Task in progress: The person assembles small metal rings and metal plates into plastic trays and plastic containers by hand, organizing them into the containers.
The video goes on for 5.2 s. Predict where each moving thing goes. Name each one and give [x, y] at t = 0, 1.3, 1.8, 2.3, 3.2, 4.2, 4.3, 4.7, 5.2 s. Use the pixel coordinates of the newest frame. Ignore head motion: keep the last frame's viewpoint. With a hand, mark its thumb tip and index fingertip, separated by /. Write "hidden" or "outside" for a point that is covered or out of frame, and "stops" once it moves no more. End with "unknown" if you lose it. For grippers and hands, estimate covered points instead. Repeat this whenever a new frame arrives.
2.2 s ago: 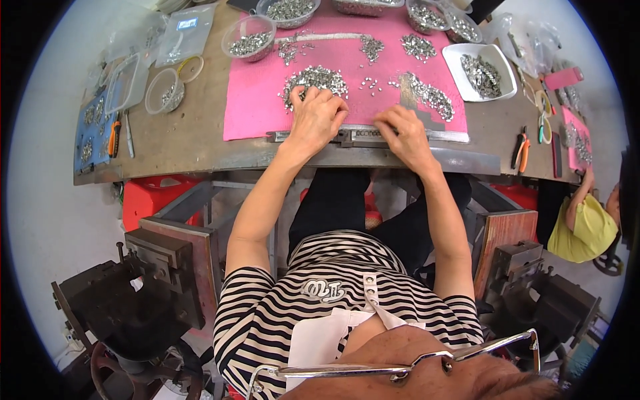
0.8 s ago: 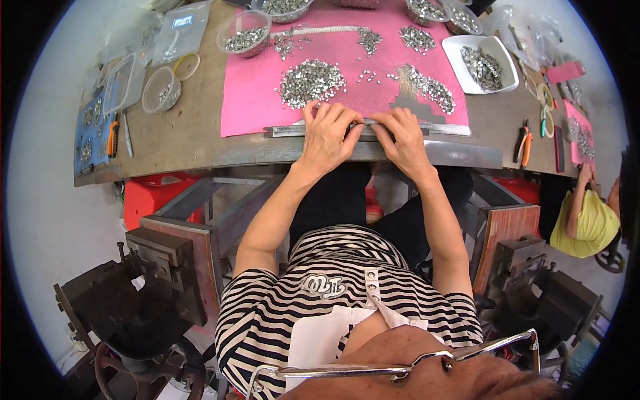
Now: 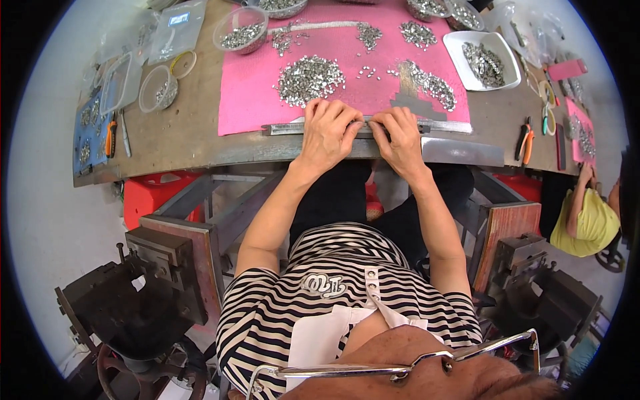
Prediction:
left hand: [359, 123]/[356, 119] [358, 126]/[358, 121] [353, 125]/[351, 119] [354, 122]/[353, 117] [355, 122]/[353, 119] [355, 57]/[356, 53] [356, 57]/[356, 53] [368, 109]/[366, 105] [370, 127]/[370, 121]
right hand: [373, 124]/[376, 119] [374, 123]/[375, 118] [374, 124]/[375, 118] [376, 124]/[378, 118] [369, 67]/[370, 64] [364, 73]/[363, 70] [364, 74]/[365, 70] [389, 109]/[391, 105] [386, 124]/[387, 121]

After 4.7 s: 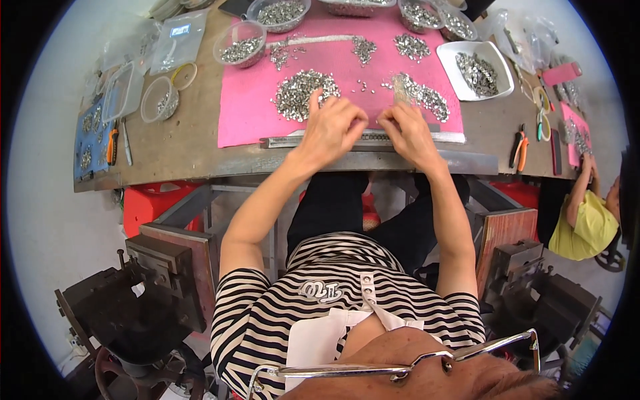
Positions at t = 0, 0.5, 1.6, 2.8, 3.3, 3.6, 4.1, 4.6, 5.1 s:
left hand: [362, 122]/[360, 119] [364, 140]/[364, 134] [352, 92]/[351, 89] [372, 84]/[369, 81] [374, 130]/[372, 126] [379, 141]/[376, 135] [360, 94]/[354, 90] [360, 90]/[354, 87] [363, 109]/[358, 110]
right hand: [383, 122]/[385, 118] [380, 137]/[381, 134] [389, 87]/[390, 85] [389, 88]/[392, 87] [394, 121]/[397, 117] [390, 140]/[393, 135] [391, 108]/[392, 105] [386, 94]/[391, 95] [390, 136]/[391, 134]

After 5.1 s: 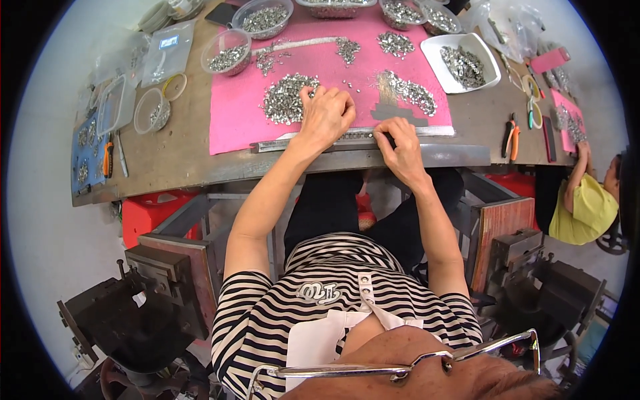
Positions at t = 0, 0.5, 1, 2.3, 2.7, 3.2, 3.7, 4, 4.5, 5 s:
long metal assembly jig with sliding cover: [350, 141] [350, 141] [350, 141] [360, 138] [356, 138] [386, 141] [384, 148] [380, 146] [378, 143] [375, 145]
left hand: [351, 108]/[347, 109] [353, 108]/[351, 105] [372, 132]/[369, 128] [331, 134]/[331, 124] [274, 151]/[265, 136] [372, 153]/[377, 132] [369, 154]/[374, 135] [368, 151]/[373, 130] [368, 153]/[371, 133] [368, 151]/[369, 127]
right hand: [379, 132]/[380, 131] [375, 113]/[376, 110] [374, 97]/[377, 97] [387, 132]/[390, 128] [386, 131]/[391, 126] [406, 130]/[409, 123] [401, 158]/[401, 150] [412, 93]/[411, 88] [405, 63]/[407, 62] [388, 140]/[389, 137]

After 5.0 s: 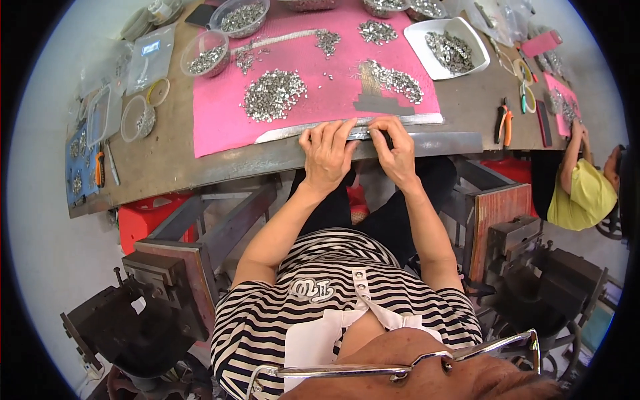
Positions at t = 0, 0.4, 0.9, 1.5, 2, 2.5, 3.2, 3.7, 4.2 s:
long metal assembly jig with sliding cover: [358, 137] [358, 137] [357, 134] [341, 137] stops
left hand: [354, 143]/[352, 119] [354, 143]/[353, 119] [353, 143]/[353, 119] [348, 137]/[345, 110] [323, 111]/[315, 85] [319, 103]/[309, 71] [308, 77]/[298, 49] [307, 83]/[302, 62] [308, 100]/[306, 72]
right hand: [374, 131]/[374, 128] [373, 133]/[374, 129] [371, 136]/[372, 131] [368, 108]/[360, 96] [365, 99]/[360, 89] [361, 99]/[357, 92] [375, 106]/[371, 98] [403, 114]/[400, 105] [403, 116]/[399, 106]

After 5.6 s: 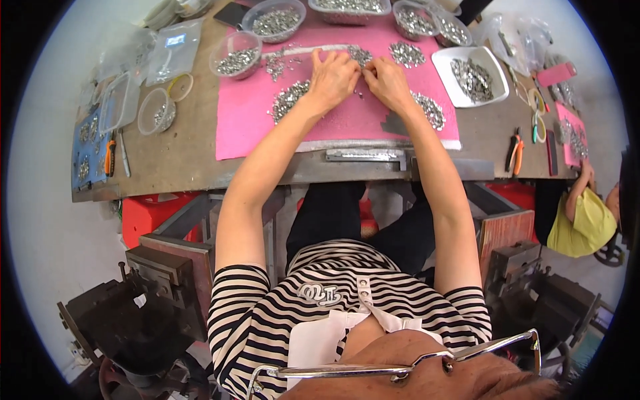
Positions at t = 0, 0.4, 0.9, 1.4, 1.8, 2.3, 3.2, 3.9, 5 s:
long metal assembly jig with sliding cover: [366, 157] [366, 157] [370, 155] [381, 156] [381, 157] [375, 155] stops
left hand: [357, 75]/[355, 71] [353, 116]/[351, 114] [355, 120]/[354, 117] [379, 152]/[379, 148] [379, 154]/[380, 150] [373, 125]/[374, 116] [371, 112]/[368, 108] [371, 132]/[371, 127] [371, 131]/[370, 128]
right hand: [365, 71]/[368, 70] [368, 73]/[373, 72] [395, 153]/[395, 152] [400, 154]/[400, 149] [405, 150]/[405, 147] [406, 152]/[406, 149] [403, 151]/[403, 148] [385, 92]/[380, 87] [403, 118]/[392, 101]

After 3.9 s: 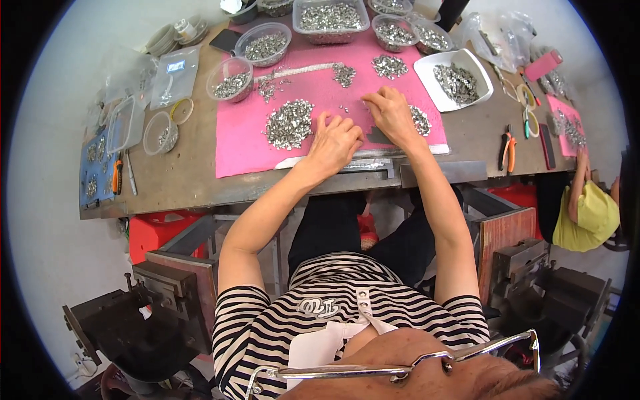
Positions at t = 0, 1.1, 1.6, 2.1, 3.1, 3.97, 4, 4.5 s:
right hand: [369, 104]/[364, 100] [390, 127]/[377, 111] [387, 127]/[377, 113] [377, 121]/[376, 103] [376, 120]/[373, 102] [385, 135]/[383, 118] [386, 134]/[383, 117] [374, 110]/[376, 107]

